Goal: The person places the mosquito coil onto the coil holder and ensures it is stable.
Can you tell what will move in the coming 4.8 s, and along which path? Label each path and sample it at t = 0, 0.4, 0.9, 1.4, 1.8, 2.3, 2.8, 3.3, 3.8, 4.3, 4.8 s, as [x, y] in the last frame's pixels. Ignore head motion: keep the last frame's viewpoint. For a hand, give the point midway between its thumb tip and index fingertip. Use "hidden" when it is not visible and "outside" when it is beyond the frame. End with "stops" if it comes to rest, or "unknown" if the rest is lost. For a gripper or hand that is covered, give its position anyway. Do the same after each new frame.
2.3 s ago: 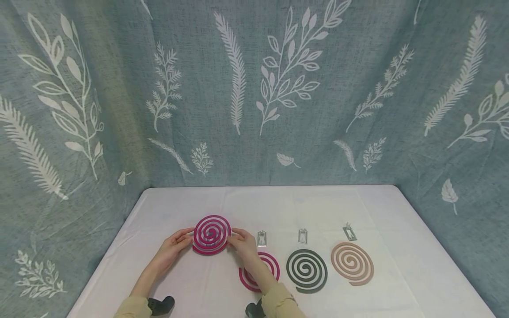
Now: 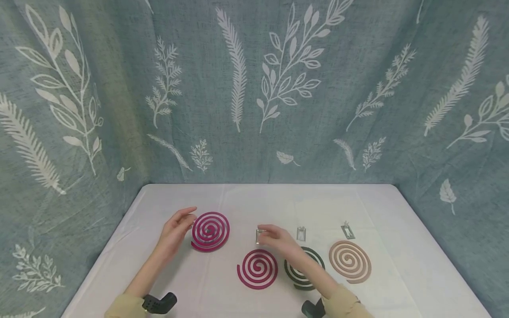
magenta mosquito coil: [258, 269] [258, 269] [258, 269] [258, 269] [258, 269] [258, 269] [258, 268] [258, 269] [258, 267] [258, 261] [258, 251]
left hand: [189, 210] [207, 216] [225, 237] [235, 251] [235, 262] [237, 261] [238, 262] [238, 263] [237, 262] [237, 255] [236, 245]
right hand: [248, 230] [261, 234] [271, 247] [268, 256] [266, 261] [264, 264] [263, 263] [262, 263] [261, 260] [262, 254] [263, 243]

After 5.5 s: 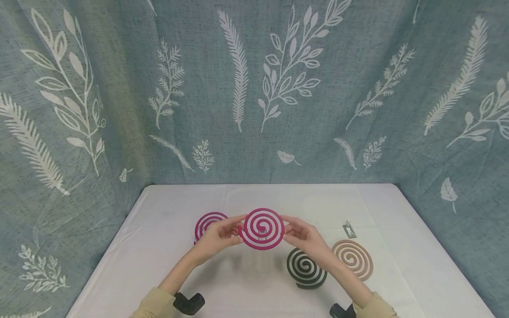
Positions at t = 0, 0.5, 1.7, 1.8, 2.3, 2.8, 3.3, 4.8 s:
magenta mosquito coil: [262, 229] [264, 217] [265, 214] [265, 215] [266, 217] [265, 222] [265, 223] [263, 228]
left hand: [236, 226] [238, 217] [239, 213] [239, 214] [238, 217] [238, 221] [238, 223] [238, 227]
right hand: [271, 224] [271, 216] [271, 213] [272, 214] [271, 217] [270, 221] [269, 222] [268, 226]

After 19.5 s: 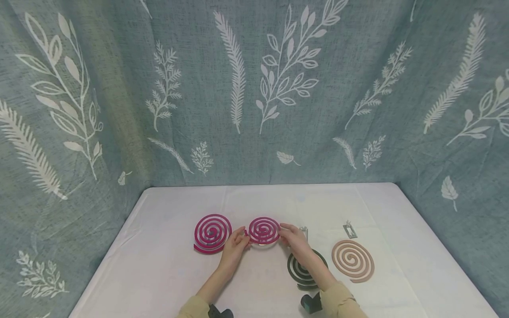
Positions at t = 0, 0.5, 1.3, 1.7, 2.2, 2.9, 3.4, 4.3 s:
left hand: [237, 229] [236, 231] [240, 242] [262, 243] [277, 259] [281, 261] stops
right hand: [269, 226] [269, 226] [278, 225] [290, 232] [306, 249] [311, 262] stops

